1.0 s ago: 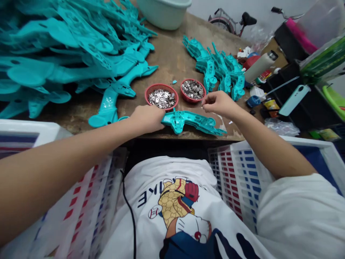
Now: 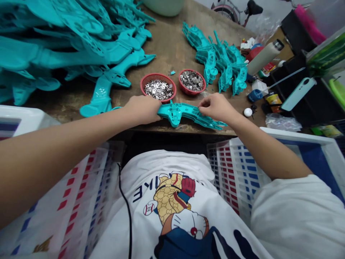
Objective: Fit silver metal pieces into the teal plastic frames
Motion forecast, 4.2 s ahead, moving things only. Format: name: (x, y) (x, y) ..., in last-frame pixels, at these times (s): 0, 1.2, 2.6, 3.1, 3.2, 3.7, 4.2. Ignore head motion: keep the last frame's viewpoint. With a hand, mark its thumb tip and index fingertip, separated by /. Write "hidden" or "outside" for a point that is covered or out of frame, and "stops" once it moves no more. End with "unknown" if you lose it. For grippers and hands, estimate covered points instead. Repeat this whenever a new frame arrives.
small silver metal piece: hidden hidden (169, 81) (190, 105) (189, 106) (188, 107) hidden
left hand: (160, 119)/(156, 111) (155, 120)/(153, 110) stops

